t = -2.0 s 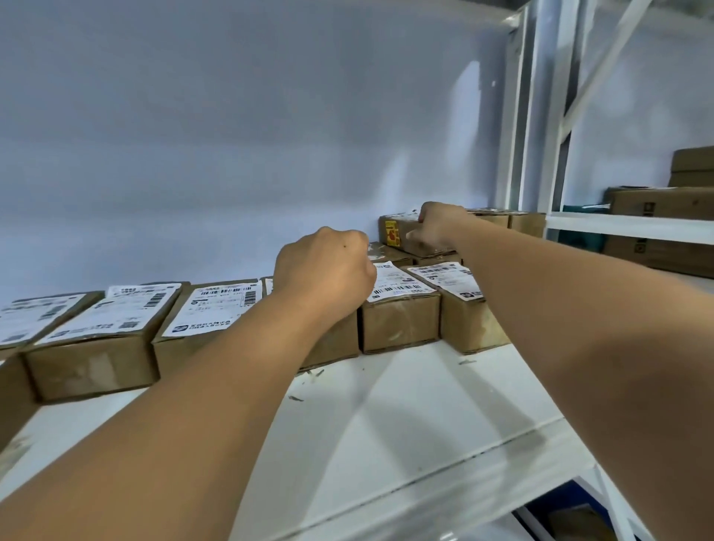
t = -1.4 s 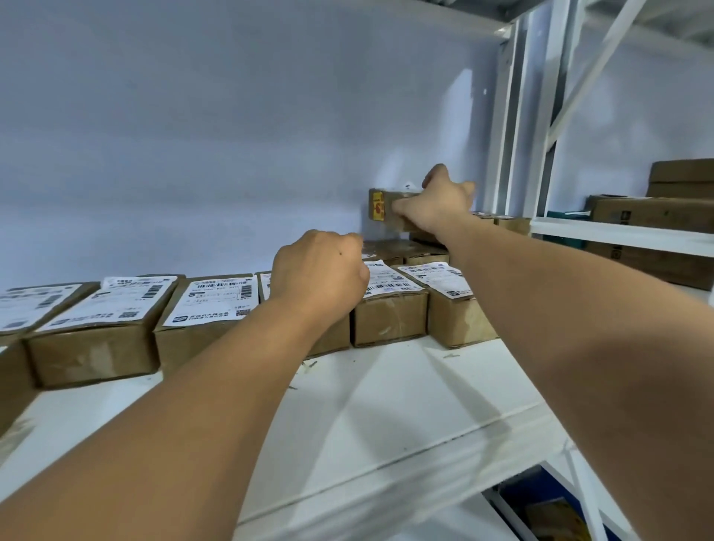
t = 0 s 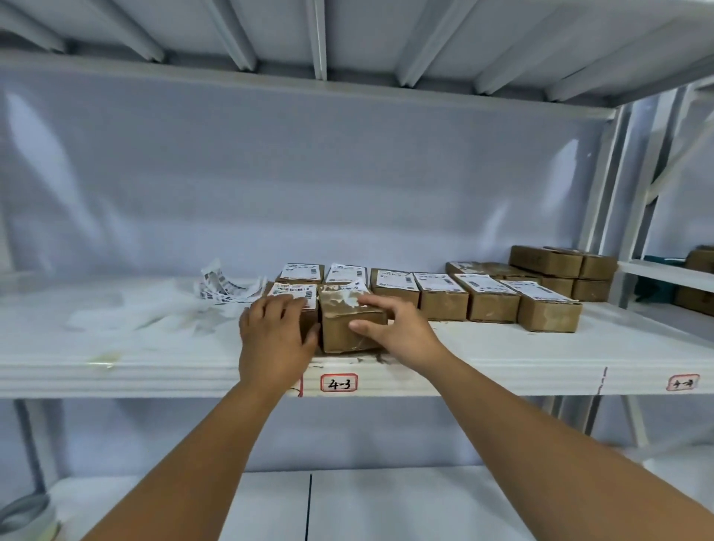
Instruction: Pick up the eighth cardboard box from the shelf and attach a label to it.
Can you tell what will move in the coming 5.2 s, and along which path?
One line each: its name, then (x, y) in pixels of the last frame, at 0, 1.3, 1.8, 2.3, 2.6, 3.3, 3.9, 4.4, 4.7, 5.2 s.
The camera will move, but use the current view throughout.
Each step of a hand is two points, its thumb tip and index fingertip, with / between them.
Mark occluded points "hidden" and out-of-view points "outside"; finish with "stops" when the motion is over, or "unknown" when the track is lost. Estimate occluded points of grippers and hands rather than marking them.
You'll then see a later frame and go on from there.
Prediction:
white printed shipping label: hidden hidden hidden hidden (253, 283) (255, 251) (282, 265) (262, 261) (261, 262) (272, 262)
left hand: (316, 322)/(303, 308) (228, 276)/(235, 265) (238, 292)/(240, 284) (242, 288)/(233, 290) (251, 287)/(242, 284) (246, 265)/(240, 240) (269, 277)/(260, 290) (266, 275)/(257, 286) (257, 285)/(255, 290) (259, 281)/(262, 286)
right hand: (349, 322)/(354, 296) (361, 254)/(359, 274) (295, 264)/(292, 272) (338, 248)/(330, 251) (336, 260)/(330, 265) (336, 263)/(331, 268) (337, 265)/(331, 271) (334, 267)/(329, 273) stops

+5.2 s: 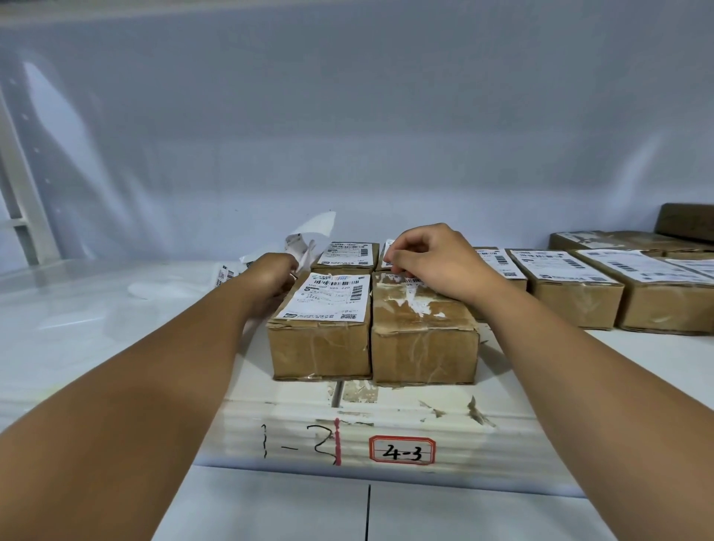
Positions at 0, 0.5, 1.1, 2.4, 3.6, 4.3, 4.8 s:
white printed shipping label: (307, 241) (291, 233) (288, 222) (371, 204) (411, 193) (449, 155) (377, 210)
translucent label backing paper: hidden hidden hidden (360, 227) (366, 232) (286, 206) (231, 163)
left hand: (291, 267)/(293, 275) (290, 250)/(316, 256) (294, 251)/(312, 257) (363, 230)/(355, 247) (340, 226)/(338, 236) (263, 195)/(265, 200) (243, 199)/(250, 198)
right hand: (390, 251)/(381, 258) (387, 253)/(380, 261) (386, 255)/(379, 261) (386, 225)/(384, 214) (434, 189)/(442, 197) (456, 178)/(463, 174) (385, 228)/(388, 221)

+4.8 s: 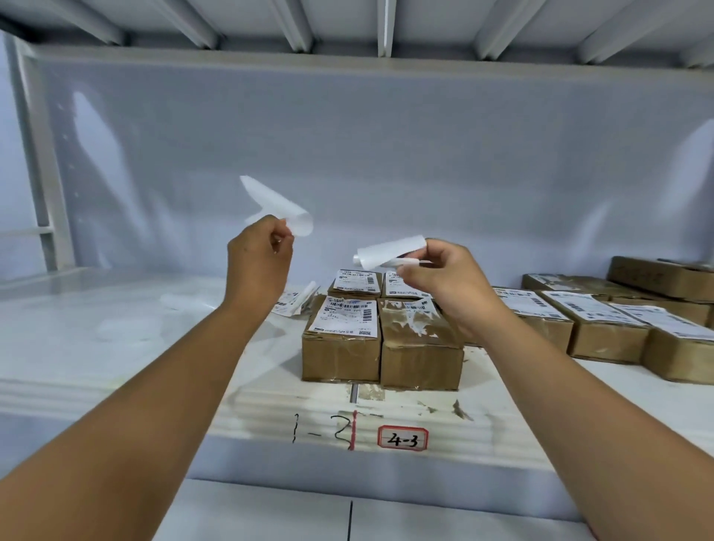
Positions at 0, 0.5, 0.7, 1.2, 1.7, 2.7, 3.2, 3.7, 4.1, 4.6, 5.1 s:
white printed shipping label: (390, 253) (339, 267) (324, 275) (328, 287) (391, 277) (425, 284) (419, 292) (414, 301) (415, 303) (412, 309) (412, 312)
translucent label backing paper: (276, 206) (191, 300) (170, 295) (191, 309) stops
left hand: (282, 235)/(287, 234) (239, 328)/(204, 308) (193, 327)/(187, 319) (206, 285)/(196, 258) (367, 271)/(375, 267) (399, 262)/(404, 256) (392, 280)/(397, 272) (387, 291)/(396, 284) (394, 303)/(397, 283) (395, 308)/(397, 288) (397, 312)/(400, 291)
right hand: (395, 266)/(398, 262) (348, 280)/(351, 282) (338, 286)/(320, 276) (351, 295)/(325, 291) (380, 285)/(383, 299) (431, 320)/(433, 327) (424, 324)/(435, 323) (421, 330)/(420, 327) (421, 333)/(420, 328) (420, 333)/(421, 331) (419, 335)/(421, 334)

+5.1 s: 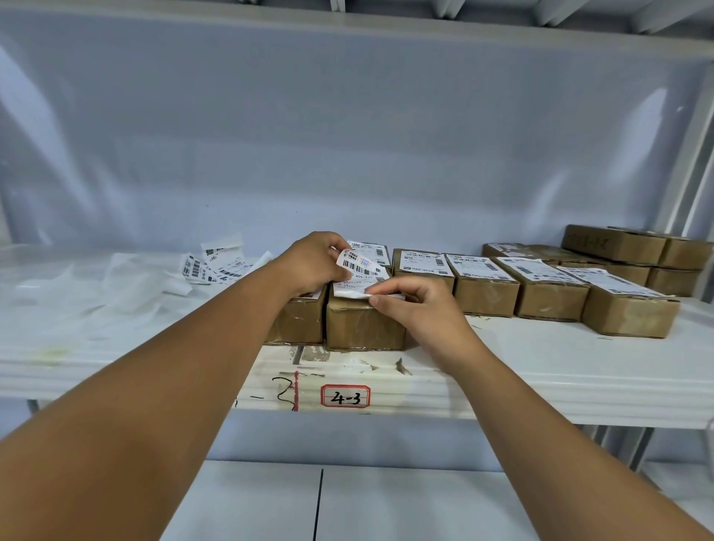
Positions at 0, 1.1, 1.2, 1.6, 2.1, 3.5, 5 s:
left hand: (349, 277)/(353, 256) (353, 271)/(355, 253) (345, 269)/(348, 248) (329, 255)/(342, 247) (372, 297)/(383, 292) (345, 235)/(339, 235) (303, 279)/(294, 268)
right hand: (364, 296)/(364, 294) (365, 298)/(359, 298) (367, 299)/(358, 299) (381, 283)/(371, 299) (393, 272)/(396, 300) (378, 296)/(368, 285) (407, 276)/(399, 278)

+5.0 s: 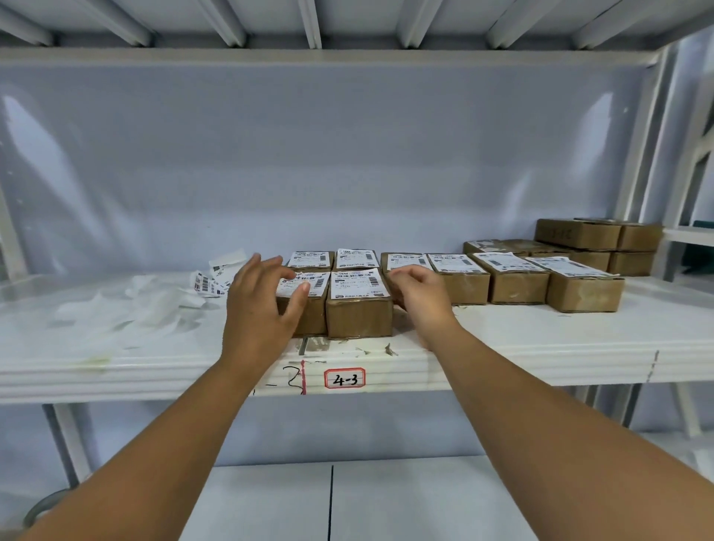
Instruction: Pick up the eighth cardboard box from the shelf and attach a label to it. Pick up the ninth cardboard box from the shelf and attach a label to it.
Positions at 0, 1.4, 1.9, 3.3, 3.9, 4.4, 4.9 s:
wide cardboard box with handwriting and torn label residue: (577, 233) (577, 234) (565, 232) (491, 310) (429, 305) (427, 301) (425, 299)
left hand: (302, 284)/(294, 276) (530, 242)/(525, 235) (528, 247)/(526, 244) (489, 317)/(486, 272) (387, 332)/(380, 301) (370, 328)/(376, 295) (369, 328)/(375, 293)
right hand: (390, 275)/(384, 277) (566, 235)/(598, 218) (568, 235)/(592, 227) (492, 310)/(508, 283) (435, 314)/(436, 291) (447, 315)/(435, 286) (454, 319)/(448, 269)

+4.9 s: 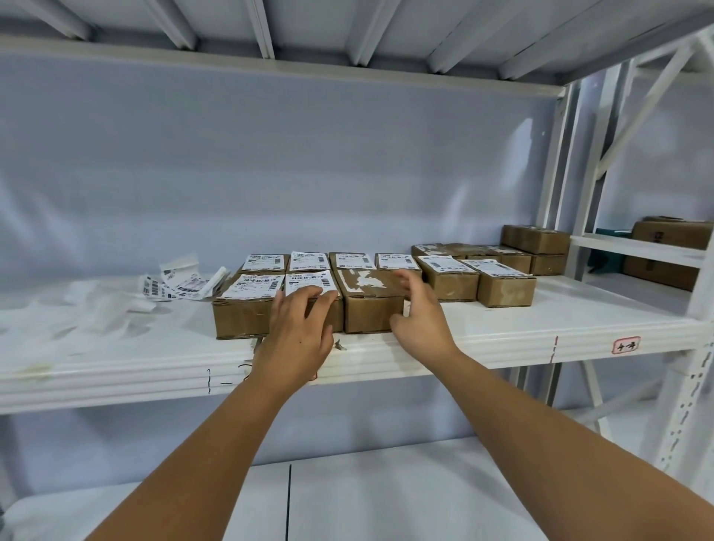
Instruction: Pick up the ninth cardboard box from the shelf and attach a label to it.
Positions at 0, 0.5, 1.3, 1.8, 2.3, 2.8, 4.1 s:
white printed shipping label with backing: (212, 283) (210, 280) (207, 277) (200, 253) (199, 249) (203, 263) (205, 222)
left hand: (321, 326)/(326, 294) (208, 263)/(220, 247) (187, 283)/(187, 267) (191, 260)/(183, 245) (202, 257)/(205, 255) (166, 260)/(176, 250) (193, 259)/(208, 257)
right hand: (396, 316)/(391, 271) (286, 266)/(274, 258) (226, 267)/(218, 272) (203, 257)/(209, 246) (199, 255)/(208, 241) (233, 255)/(220, 252) (236, 223)/(223, 236)

